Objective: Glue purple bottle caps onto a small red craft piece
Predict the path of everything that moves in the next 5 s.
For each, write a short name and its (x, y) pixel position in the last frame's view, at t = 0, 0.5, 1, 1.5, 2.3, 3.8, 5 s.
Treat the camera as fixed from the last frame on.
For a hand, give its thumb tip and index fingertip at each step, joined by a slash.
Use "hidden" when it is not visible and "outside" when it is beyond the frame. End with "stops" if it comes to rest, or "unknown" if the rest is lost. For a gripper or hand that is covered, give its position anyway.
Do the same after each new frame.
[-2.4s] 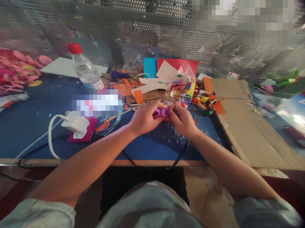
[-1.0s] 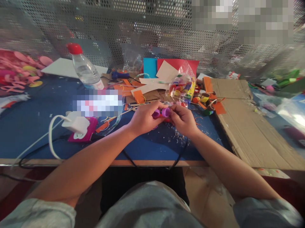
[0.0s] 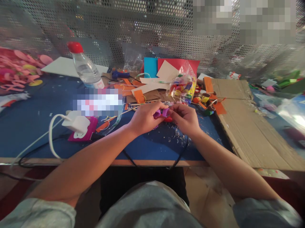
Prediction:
left hand: (165, 116)/(166, 109) (166, 115)/(168, 107) (169, 113)/(169, 100) (174, 115)/(167, 108) (174, 116)/(167, 113) (175, 117)/(166, 119) (175, 121)/(165, 123)
right hand: (166, 111)/(169, 114) (171, 107)/(173, 112) (175, 106)/(175, 110) (168, 113)/(169, 112) (172, 113)/(170, 114) (171, 114)/(172, 118) (175, 107)/(175, 111)

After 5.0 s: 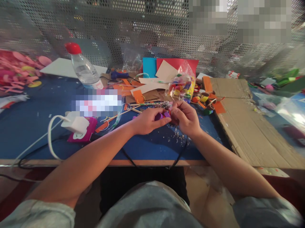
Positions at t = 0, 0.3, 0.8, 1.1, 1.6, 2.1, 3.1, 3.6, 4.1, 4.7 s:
purple bottle caps on a wooden stick: (163, 116) (163, 115) (161, 112) (160, 111) (161, 113) (160, 111) (161, 111) (162, 113) (152, 101) (152, 101)
left hand: (174, 121)/(164, 123) (175, 121)/(167, 119) (173, 120)/(167, 112) (173, 115)/(167, 115) (172, 118)/(168, 111) (173, 117)/(166, 111) (172, 119)/(170, 105) (173, 121)/(173, 106) (162, 100)/(161, 97) (162, 102)/(160, 100)
right hand: (174, 107)/(174, 111) (179, 106)/(180, 115) (169, 115)/(171, 116) (169, 114)/(171, 116) (176, 104)/(178, 110) (171, 113)/(170, 112) (171, 110)/(173, 108) (178, 103)/(179, 109) (188, 92)/(190, 91) (174, 102)/(174, 99)

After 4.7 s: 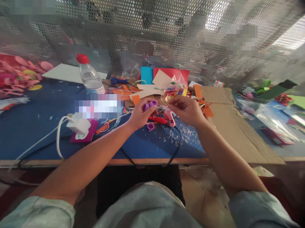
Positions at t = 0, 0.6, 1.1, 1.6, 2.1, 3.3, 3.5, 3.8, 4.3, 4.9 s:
purple bottle caps on a wooden stick: (150, 105) (155, 110) stops
left hand: (159, 105)/(157, 104) (163, 111)/(160, 108) (163, 110)/(159, 110) (164, 112)/(161, 108) (164, 111)/(163, 108) (164, 112)/(163, 106) (164, 113)/(163, 106) (163, 112)/(162, 105) stops
right hand: (169, 106)/(169, 104) (161, 114)/(162, 114) (162, 113)/(163, 113) (163, 113)/(164, 116) (161, 114)/(162, 116) (163, 115)/(163, 116) (163, 114)/(163, 116) (163, 114)/(163, 116) (166, 111)/(167, 113) (164, 112)/(163, 113)

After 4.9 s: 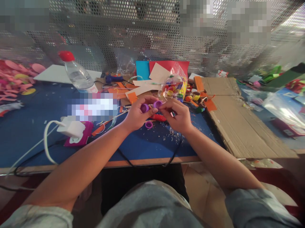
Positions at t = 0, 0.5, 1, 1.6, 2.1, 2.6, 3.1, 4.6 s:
right hand: (161, 109)/(160, 111) (162, 110)/(162, 113) (162, 110)/(162, 113) (158, 113)/(157, 111) (160, 111)/(160, 112) (162, 110)/(162, 111) (163, 106)/(164, 112) (165, 102)/(166, 107)

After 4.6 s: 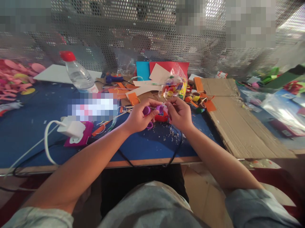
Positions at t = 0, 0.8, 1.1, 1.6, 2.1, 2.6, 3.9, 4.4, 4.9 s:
right hand: (166, 102)/(167, 107) (163, 107)/(162, 106) (163, 108)/(165, 108) (162, 109)/(165, 111) (164, 109)/(163, 110) (170, 103)/(166, 107) (159, 111)/(159, 103) (158, 114)/(156, 105) (158, 114)/(158, 107)

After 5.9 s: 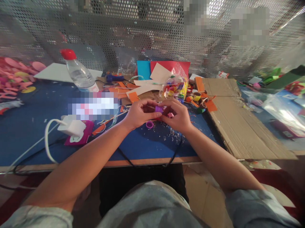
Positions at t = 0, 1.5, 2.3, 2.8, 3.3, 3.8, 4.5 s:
purple bottle caps on a wooden stick: (158, 110) (143, 95) (135, 89) (140, 90) (143, 93) (142, 93) (138, 91)
pink hot glue gun: hidden (168, 112) (168, 95) (169, 94) (173, 93) stops
left hand: (163, 118)/(159, 107) (150, 98)/(144, 91) (140, 89)/(135, 85) (141, 91)/(140, 87) (144, 93)/(141, 90) (145, 93)/(141, 89) (142, 90)/(137, 86)
right hand: (159, 114)/(158, 107) (165, 113)/(172, 111) (167, 100)/(178, 96) (170, 97)/(177, 96) (174, 94)/(178, 96) (168, 104)/(172, 98) (175, 109)/(171, 101)

